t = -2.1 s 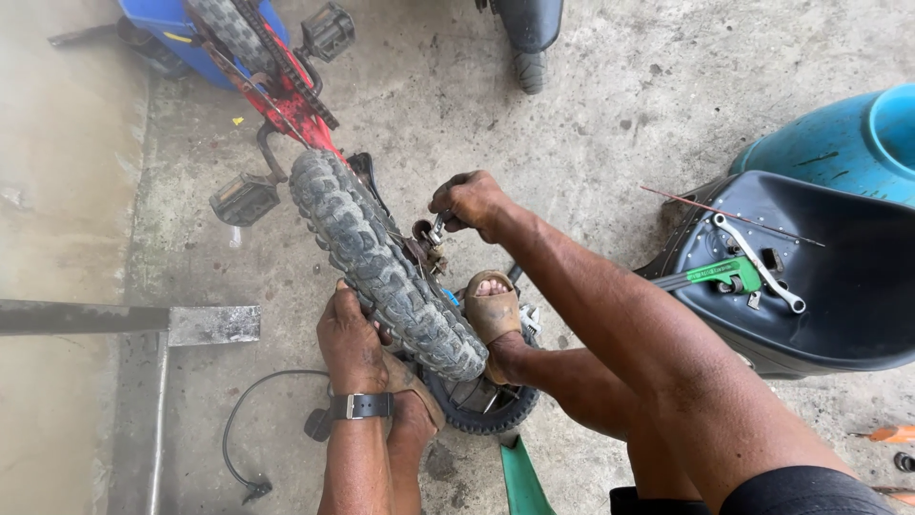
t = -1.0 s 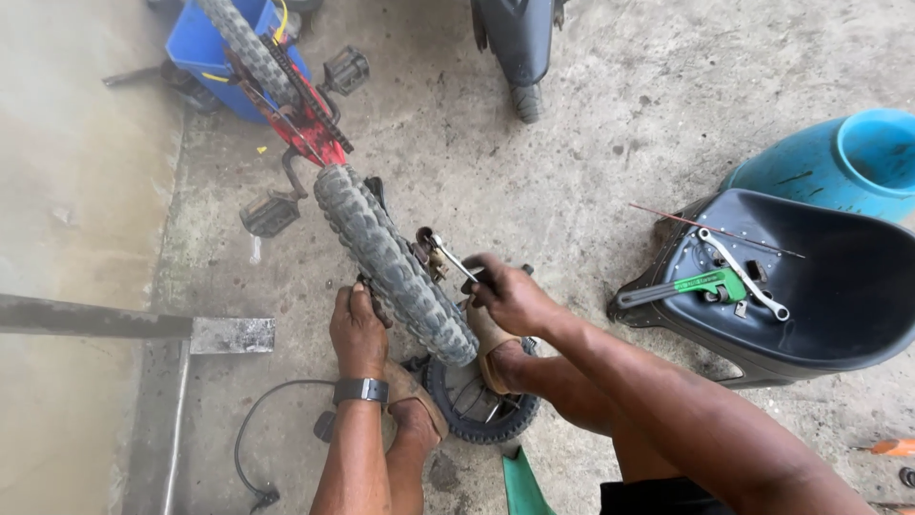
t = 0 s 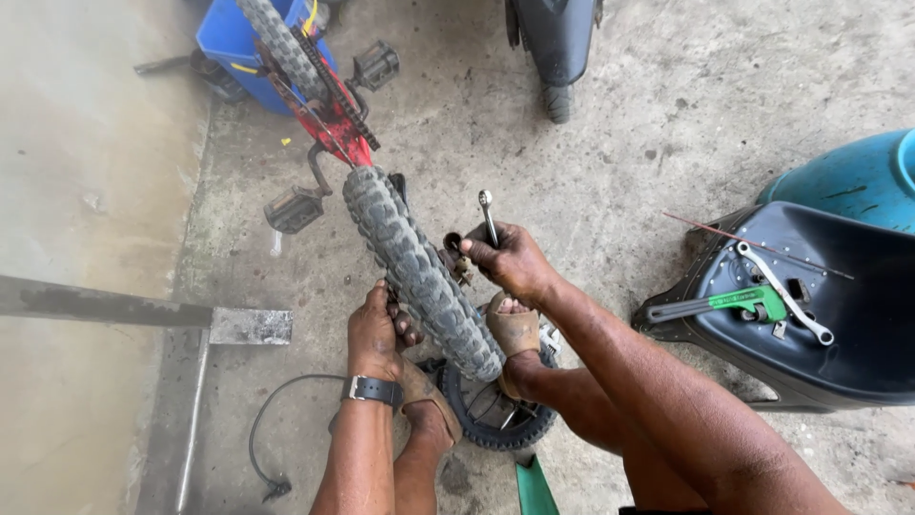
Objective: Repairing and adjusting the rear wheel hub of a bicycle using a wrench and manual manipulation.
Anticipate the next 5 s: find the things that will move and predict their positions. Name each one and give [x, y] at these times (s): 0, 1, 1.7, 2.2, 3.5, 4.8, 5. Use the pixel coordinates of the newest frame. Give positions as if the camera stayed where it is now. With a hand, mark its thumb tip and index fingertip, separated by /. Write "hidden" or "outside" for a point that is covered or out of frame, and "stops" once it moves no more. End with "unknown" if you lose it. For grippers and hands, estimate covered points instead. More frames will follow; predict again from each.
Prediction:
small red bicycle with knobby tire: [400, 250] [400, 251] [382, 230] [394, 232] [394, 254] [369, 259] [394, 262]
left hand: [375, 279]/[389, 312] [373, 285]/[396, 304] [367, 284]/[386, 299] [377, 283]/[390, 290] [370, 284]/[388, 303] [353, 199]/[356, 204] [383, 217]/[345, 205]
right hand: [463, 240]/[470, 249] [460, 245]/[464, 242] [399, 329]/[411, 263] [455, 222]/[457, 229] [458, 237]/[462, 248] [449, 307]/[451, 320] [443, 304]/[448, 318]

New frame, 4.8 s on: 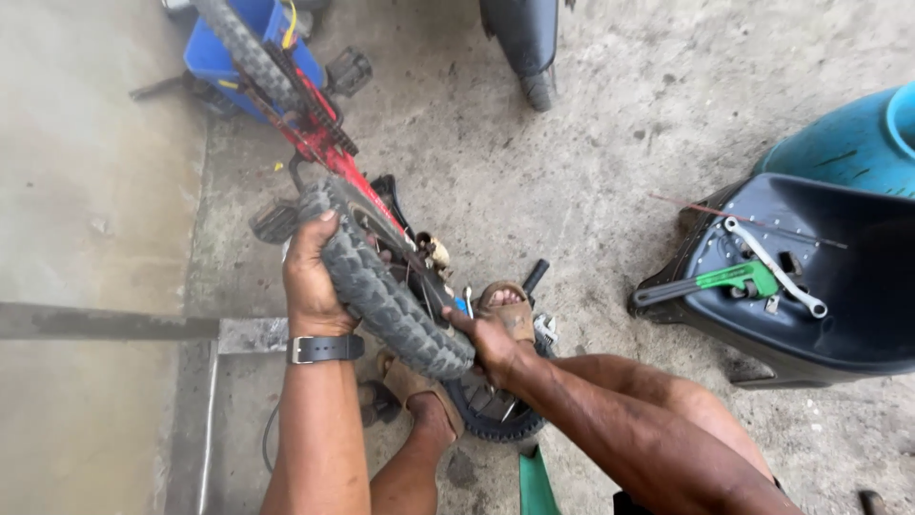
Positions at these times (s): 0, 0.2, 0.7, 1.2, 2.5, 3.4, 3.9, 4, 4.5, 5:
small red bicycle with knobby tire: [357, 265] [384, 266] [372, 254] [377, 260] [378, 255] [375, 263] [370, 268] stops
small silver ring wrench: hidden hidden [473, 231] [460, 220] [465, 224] [459, 225] [456, 227] [458, 223] [453, 227] [455, 232]
left hand: [330, 209]/[337, 212] [362, 224]/[327, 213] [321, 204]/[330, 205] [384, 310]/[371, 296] [358, 291]/[383, 310] [358, 302]/[373, 305] [357, 300]/[378, 317] [356, 299]/[379, 318] [353, 298]/[376, 313] [353, 306]/[364, 298]
right hand: [444, 306]/[449, 318] [439, 303]/[446, 316] [440, 261]/[443, 242] [442, 251]/[442, 245] [443, 244]/[449, 248] [438, 241]/[452, 260] [439, 244]/[451, 260] [440, 248]/[448, 257] [438, 252]/[443, 257] [434, 246]/[446, 264]

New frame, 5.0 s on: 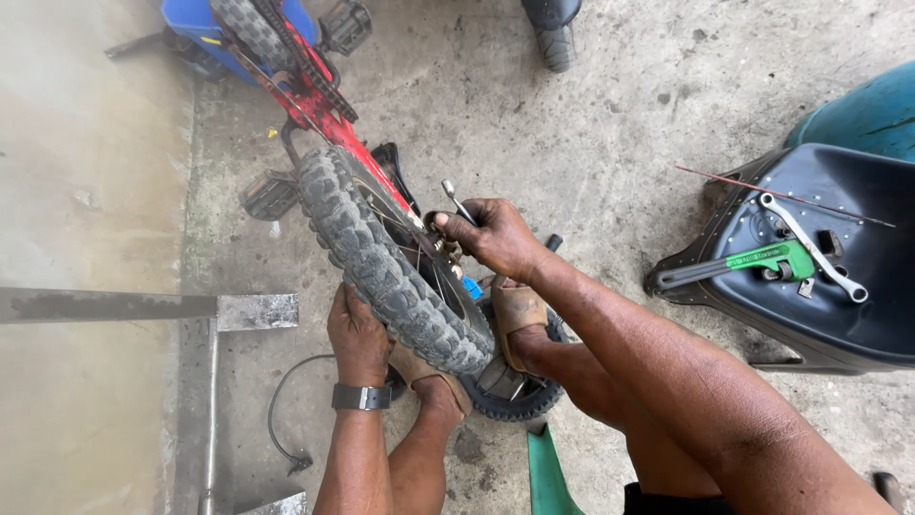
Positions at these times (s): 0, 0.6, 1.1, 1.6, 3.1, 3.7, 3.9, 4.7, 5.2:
small silver ring wrench: [460, 206] [455, 214] [460, 211] [450, 249] [462, 202] [462, 254] [460, 258] [473, 215] [467, 229]
left hand: [351, 286]/[363, 276] [358, 282]/[379, 285] [349, 286]/[375, 281] [351, 284]/[378, 293] [356, 292]/[367, 302] [359, 295]/[371, 300] [362, 291]/[372, 292] [424, 229]/[409, 229] [402, 232]/[389, 226]
right hand: [437, 222]/[450, 241] [449, 241]/[442, 228] [450, 244]/[438, 216] [449, 247]/[436, 226] [451, 249]/[432, 218] [457, 242]/[444, 214] [452, 241]/[442, 214] [443, 244]/[442, 244] [441, 254]/[444, 249]

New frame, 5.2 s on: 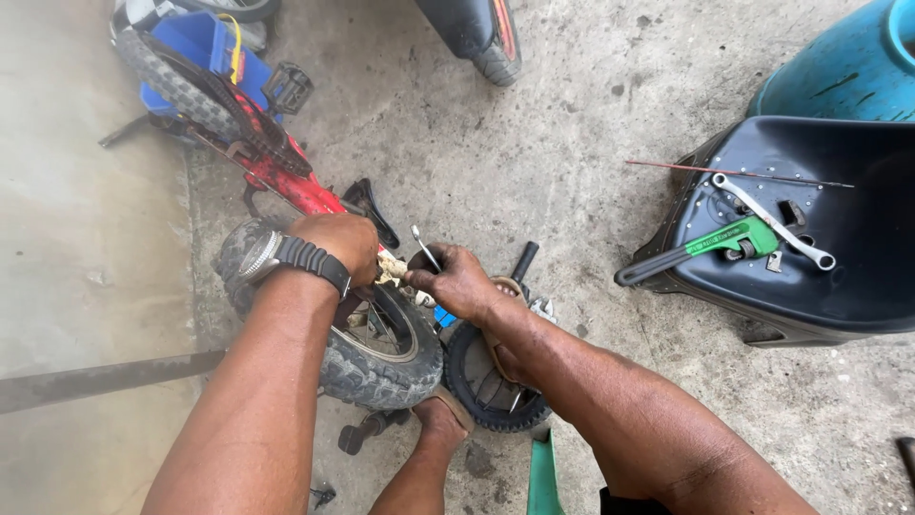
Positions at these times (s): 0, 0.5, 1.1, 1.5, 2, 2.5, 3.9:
small red bicycle with knobby tire: [336, 279] [340, 282] [341, 286] [339, 286] [339, 287] [338, 287] [318, 285]
small silver ring wrench: [426, 250] [413, 267] [401, 275] [392, 293] [394, 300] [395, 299] [414, 244]
left hand: [362, 267]/[353, 262] [362, 262]/[355, 258] [367, 261]/[360, 260] [365, 256]/[360, 259] [378, 275]/[364, 280] [366, 273]/[356, 279] [188, 200]/[186, 192]
right hand: [405, 279]/[409, 273] [396, 285]/[389, 278] [390, 281]/[390, 270] [400, 288]/[396, 269] [401, 294]/[401, 274] [401, 296]/[400, 277] [388, 274]/[387, 274]

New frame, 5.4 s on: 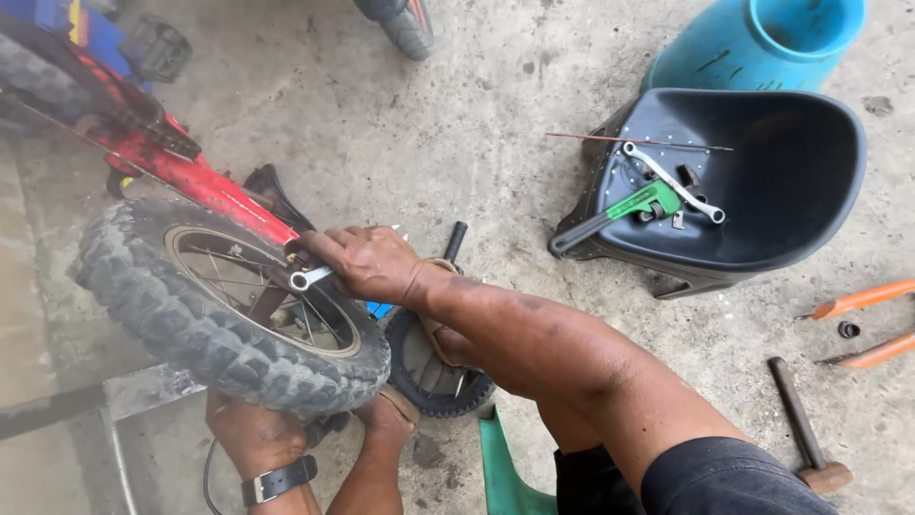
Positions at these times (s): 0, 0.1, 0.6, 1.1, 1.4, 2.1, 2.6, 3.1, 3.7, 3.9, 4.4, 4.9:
small silver ring wrench: [315, 275] [335, 257] [360, 385] [380, 492] [426, 457] [465, 363] [461, 378] [479, 375] [491, 386] [491, 386] [492, 388] [388, 434]
thin reddish metal rod: [640, 142] [640, 142] [640, 142] [640, 142] [642, 152] [572, 131] [425, 294] [397, 276] [377, 293] [381, 293] [405, 341] [405, 333]
left hand: [277, 358]/[256, 340] [274, 376]/[267, 362] [396, 448]/[403, 410] [359, 454]/[372, 435] [421, 423]/[433, 414] [485, 346]/[487, 329] [479, 359]/[474, 340] [496, 359]/[486, 340] [508, 371]/[506, 361] [509, 372]/[507, 362] [510, 372]/[509, 364] [364, 406]/[366, 402]
right hand: [325, 267]/[307, 240] [348, 254]/[331, 232] [445, 440]/[420, 424] [642, 141]/[638, 125] [650, 164]/[650, 152] [600, 106]/[579, 96] [437, 306]/[452, 324] [383, 271]/[371, 250] [367, 289]/[342, 263] [365, 287]/[343, 264] [345, 274]/[321, 247] [350, 275]/[327, 252]

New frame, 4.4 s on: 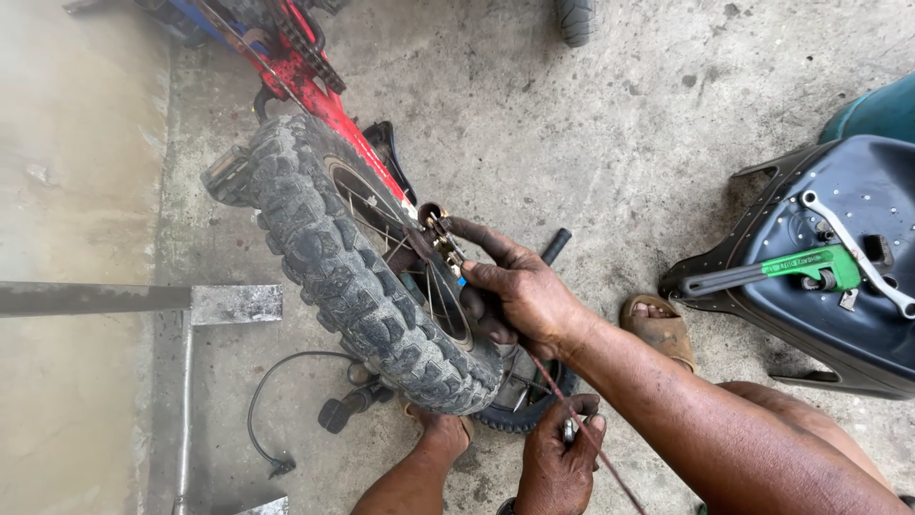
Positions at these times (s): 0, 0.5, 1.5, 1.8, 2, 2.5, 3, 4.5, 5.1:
small red bicycle with knobby tire: [347, 240] [347, 240] [358, 239] [352, 241] [347, 238] [369, 226] [360, 230] [380, 253] [382, 243]
small silver ring wrench: [570, 429] [449, 440] [331, 316] [323, 314] [324, 315] [345, 315] [342, 318] [342, 293] [340, 300]
thin reddish metal rod: [543, 372] [545, 359] [553, 345] [549, 347] [547, 348] [546, 344] [567, 357] [441, 449] [441, 442]
left hand: [599, 421]/[595, 409] [432, 402]/[434, 398] [354, 277]/[361, 281] [351, 275]/[361, 282] [350, 277]/[358, 283] [374, 284]/[351, 261] [363, 293]/[349, 277] [366, 272]/[378, 278] [369, 271]/[373, 270]
right hand: [472, 264]/[447, 225] [474, 266]/[451, 231] [493, 264]/[471, 224] [491, 262]/[471, 223] [489, 261]/[468, 222] [486, 259]/[470, 219] [493, 269]/[474, 228] [422, 356]/[415, 327] [419, 345]/[409, 318]

